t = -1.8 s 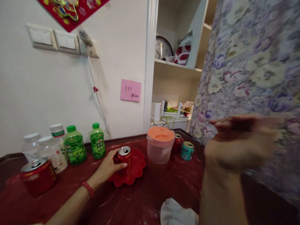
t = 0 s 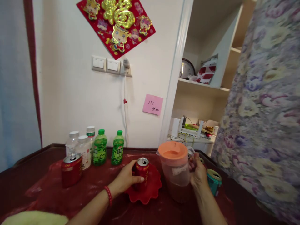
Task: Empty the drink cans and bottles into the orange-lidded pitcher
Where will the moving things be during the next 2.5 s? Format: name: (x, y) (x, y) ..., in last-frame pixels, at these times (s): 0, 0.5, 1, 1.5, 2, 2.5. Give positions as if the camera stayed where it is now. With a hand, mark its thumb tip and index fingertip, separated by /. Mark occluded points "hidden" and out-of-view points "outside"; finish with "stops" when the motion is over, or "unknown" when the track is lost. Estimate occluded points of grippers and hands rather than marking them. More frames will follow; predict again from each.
clear pitcher with orange lid: (176, 171) (181, 169) (176, 171) (175, 173) (172, 172) (172, 172)
left hand: (144, 180)/(142, 163) (143, 180)/(140, 164) (144, 183)/(141, 165) (145, 183)/(141, 165) (146, 185)/(141, 166) (147, 186)/(142, 167)
right hand: (196, 152)/(191, 158) (199, 148)/(204, 158) (190, 146)/(194, 154) (187, 148)/(190, 154) (184, 148)/(188, 155) (183, 149)/(189, 155)

